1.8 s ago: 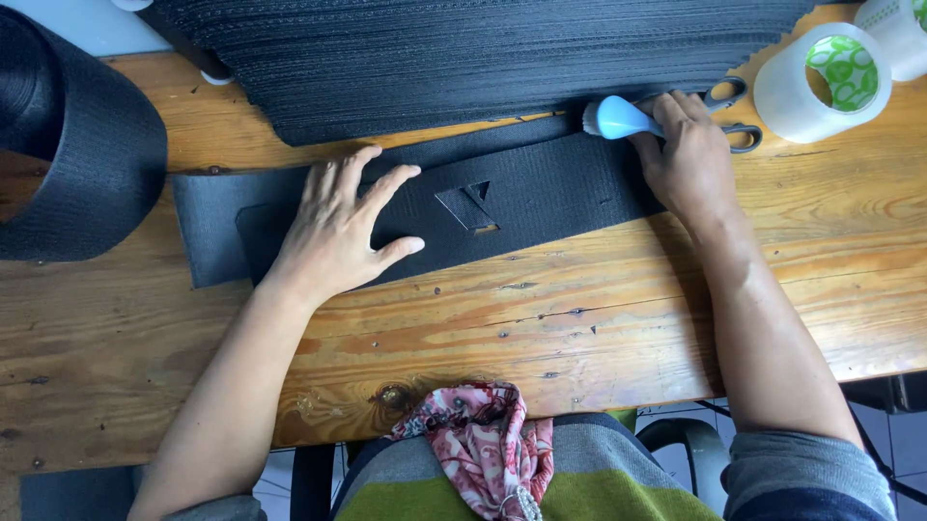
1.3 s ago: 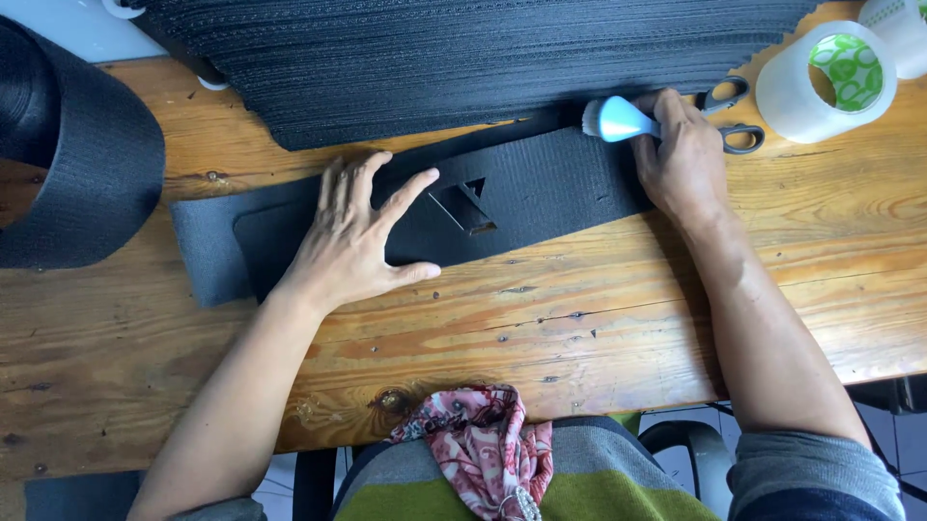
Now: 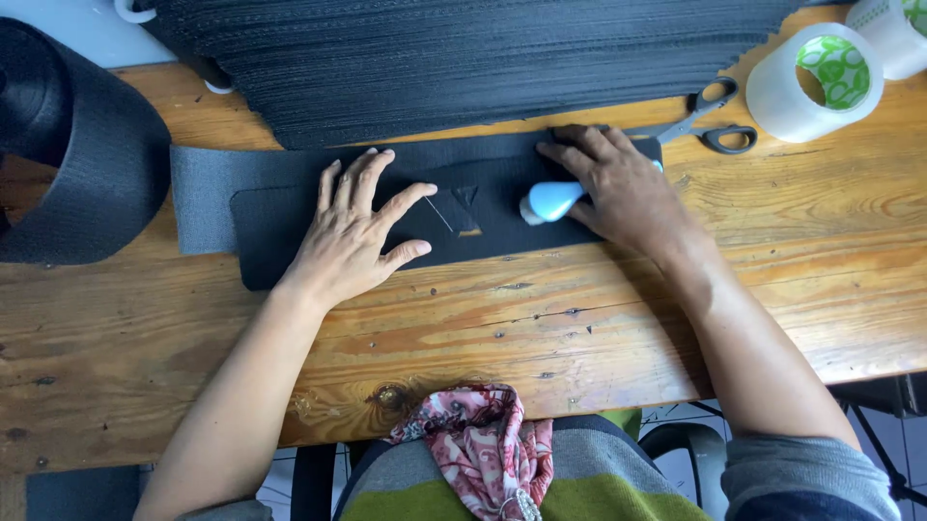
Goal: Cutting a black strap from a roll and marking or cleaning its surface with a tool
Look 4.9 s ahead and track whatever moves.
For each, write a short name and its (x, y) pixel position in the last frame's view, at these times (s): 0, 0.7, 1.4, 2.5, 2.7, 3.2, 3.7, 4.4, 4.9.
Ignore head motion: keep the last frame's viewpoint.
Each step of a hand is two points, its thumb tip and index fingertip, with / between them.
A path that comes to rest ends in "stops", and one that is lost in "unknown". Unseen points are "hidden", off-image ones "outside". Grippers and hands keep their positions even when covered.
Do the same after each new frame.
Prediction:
black strap with logo cutout: (449, 214) (453, 216) (457, 215) (468, 241) (469, 259) (470, 221) (468, 215) (473, 194) (472, 195)
plain black strap: (413, 159) (419, 160) (419, 160) (427, 170) (424, 168) (439, 151) (433, 155) (440, 196) (440, 198)
light blue brush: (582, 192) (603, 194) (604, 195) (613, 190) (614, 193) (614, 187) (619, 158) (614, 137) (609, 139)
left hand: (428, 247)/(428, 187) (441, 242)/(432, 169) (417, 277)/(434, 178) (400, 227)/(401, 232) (384, 228)/(410, 223) (380, 208)/(391, 168) (381, 198)/(374, 171) (388, 184)/(386, 157) (392, 232)/(380, 163)
right hand: (566, 209)/(544, 148) (570, 214)/(554, 153) (560, 259)/(554, 153) (563, 241)/(564, 150) (562, 242)/(565, 161) (567, 236)/(586, 178) (573, 203)/(603, 153) (568, 175)/(600, 126) (574, 171)/(600, 125)

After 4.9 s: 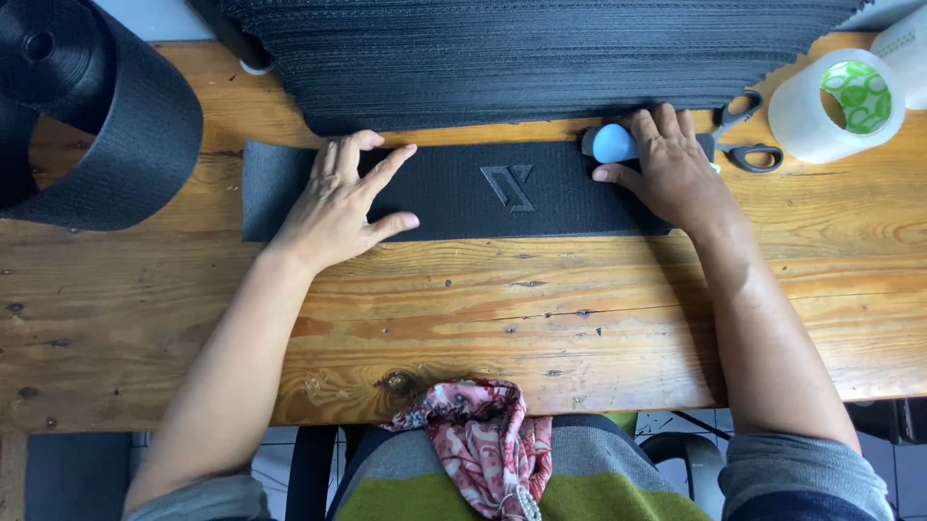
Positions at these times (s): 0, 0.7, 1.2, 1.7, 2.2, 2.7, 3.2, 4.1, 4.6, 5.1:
black strap with logo cutout: (495, 191) (496, 185) (490, 185) (478, 186) (472, 187) (475, 187) stops
light blue brush: (634, 146) (632, 143) (622, 148) (608, 157) (604, 161) (615, 162) (688, 149) (704, 142) (714, 144) (713, 146)
left hand: (415, 221)/(409, 153) (345, 185)/(294, 133) (310, 183)/(239, 107) (291, 170)/(259, 110) (276, 166)/(276, 104) (289, 170)/(282, 119) (292, 176)/(282, 127) (276, 161)/(264, 125) stops
right hand: (597, 174)/(626, 132) (593, 171)/(628, 130) (583, 175)/(615, 125) (568, 180)/(602, 137) (564, 186)/(594, 142) (584, 186)/(608, 142) (656, 181)/(669, 118) (672, 161)/(666, 114) (680, 162)/(684, 132) (680, 163)/(685, 134)

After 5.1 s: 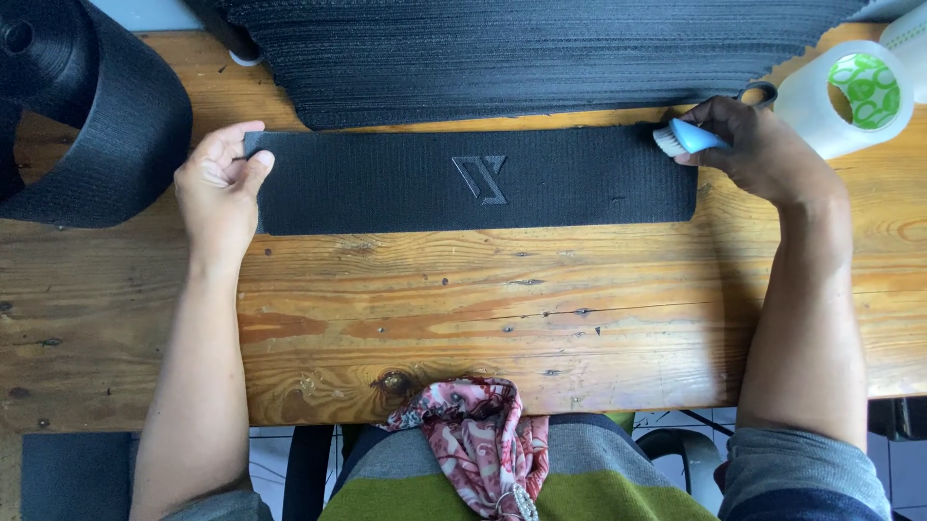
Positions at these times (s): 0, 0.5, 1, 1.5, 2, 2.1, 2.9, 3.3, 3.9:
light blue brush: (716, 143) (707, 154) (701, 177) (696, 178) stops
left hand: (268, 154)/(260, 124) (270, 161)/(271, 126) (272, 162)/(293, 140) (303, 165)/(302, 141) (305, 166)/(304, 144) (304, 164)/(303, 143) (316, 170)/(316, 148) (322, 178)/(322, 150) (330, 180)/(324, 151)
right hand: (682, 161)/(688, 130) (686, 167)/(690, 137) (679, 191)/(665, 143) (658, 196)/(659, 147) stops

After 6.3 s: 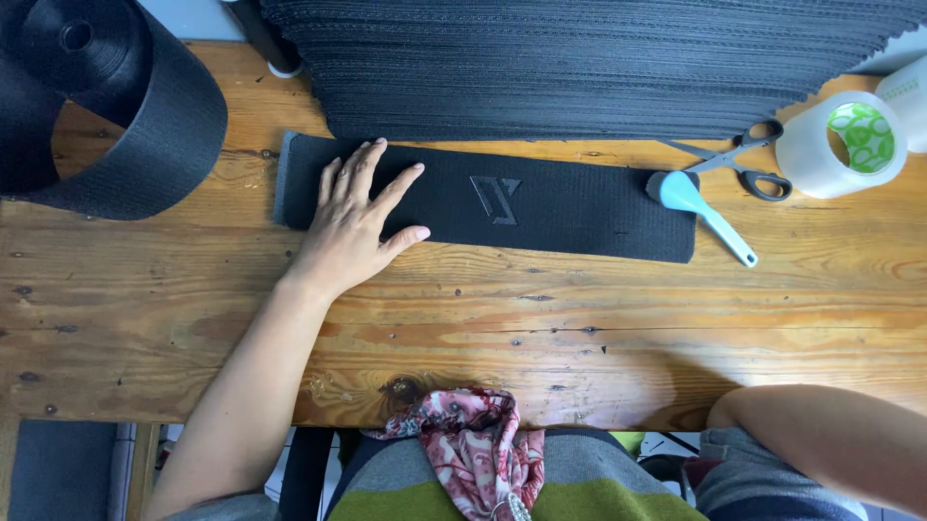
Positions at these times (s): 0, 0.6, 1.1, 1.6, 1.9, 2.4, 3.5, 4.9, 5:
black strap with logo cutout: (490, 200) (490, 206) (491, 204) (499, 208) (513, 180) (514, 188) (519, 178) (522, 180) (516, 191)
plain black strap: (482, 198) (483, 204) (484, 202) (491, 207) hidden hidden hidden (513, 180) (507, 189)
left hand: (427, 229)/(422, 167) (433, 247)/(420, 170) (433, 245)/(418, 170) (412, 213)/(407, 154) (404, 175)/(383, 159) (355, 182)/(322, 174) (319, 171)/(296, 162) (305, 167)/(297, 144) (311, 177)/(305, 155)
right hand: (695, 272)/(691, 151) (631, 228)/(642, 179) (621, 225)/(630, 177) (635, 217)/(659, 175) (679, 194)/(711, 179) (679, 193)/(711, 192) (720, 182)/(736, 174) (739, 192)/(750, 180) (718, 204)/(738, 198)

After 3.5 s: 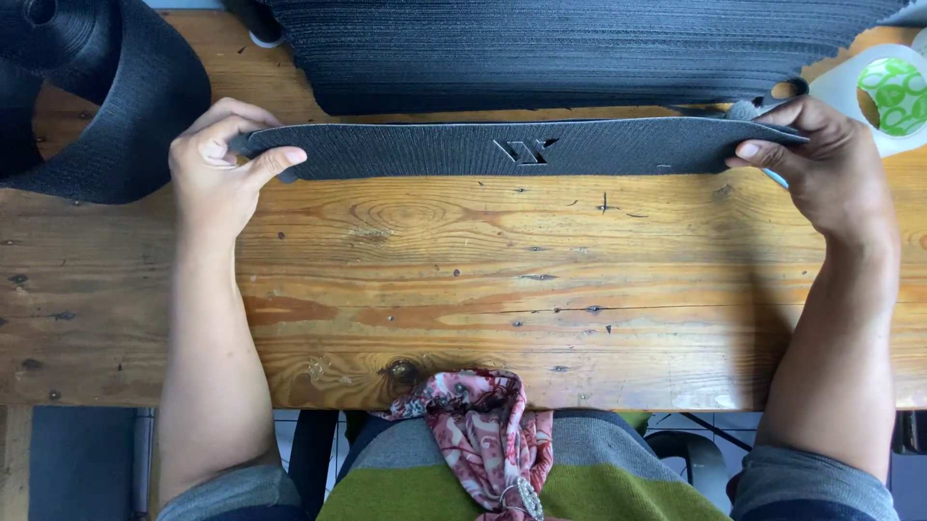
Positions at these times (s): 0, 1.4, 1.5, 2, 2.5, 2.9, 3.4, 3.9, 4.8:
black strap with logo cutout: (519, 149) (522, 152) (516, 163) (504, 191) (502, 190) (496, 192) stops
plain black strap: hidden (512, 152) (506, 162) (495, 190) (494, 189) (488, 191) stops
left hand: (306, 147)/(282, 138) (292, 143)/(282, 119) (299, 154)/(292, 131) (308, 170)/(289, 178) (307, 174)/(270, 183) (304, 186)/(284, 157) (455, 234)/(466, 150) (504, 239)/(510, 168) (492, 217)/(493, 155)
right hand: (737, 148)/(755, 138) (757, 158)/(771, 145) (735, 172)/(756, 165) (687, 200)/(715, 160) (622, 218)/(628, 168) (606, 230)/(593, 178) (754, 168)/(777, 142) (727, 166)/(730, 172) (710, 151)/(722, 165)

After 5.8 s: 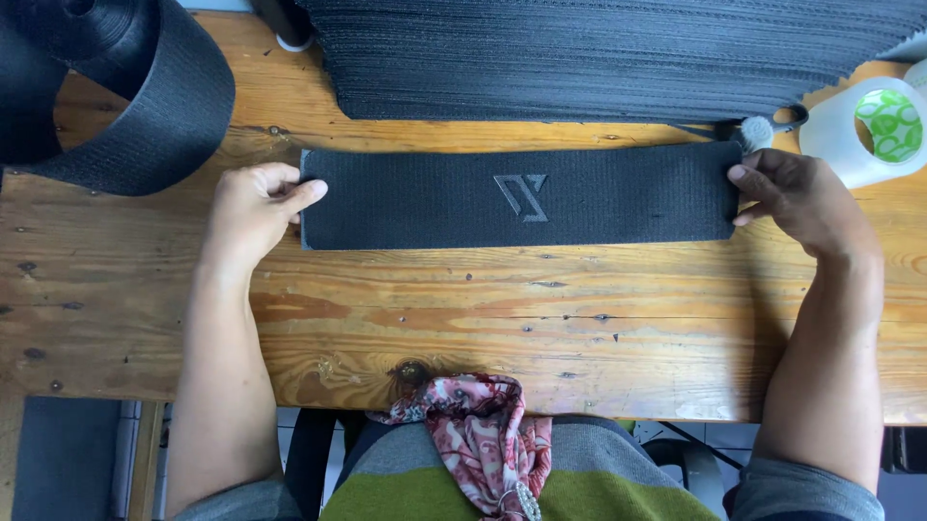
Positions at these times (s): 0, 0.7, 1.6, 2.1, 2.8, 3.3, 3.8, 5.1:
black strap with logo cutout: (520, 198) (517, 200) (499, 186) (506, 168) (507, 167) (507, 173) (511, 172) (525, 146)
plain black strap: (514, 198) (513, 200) (496, 184) (505, 166) (506, 166) (505, 173) (507, 172) (522, 145)
left hand: (323, 188)/(312, 200) (313, 176)/(308, 189) (281, 160)/(269, 171) (280, 154)/(265, 167) (276, 152)/(265, 165) (280, 157)/(267, 169) (284, 157)/(269, 169) (284, 129)/(276, 151)
right hand: (733, 172)/(736, 186) (729, 180)/(736, 194) (724, 188)/(736, 190) (747, 166)/(763, 168) (757, 153)/(767, 174) (750, 160)/(754, 183) (758, 157)/(756, 177) (767, 154)/(764, 165)

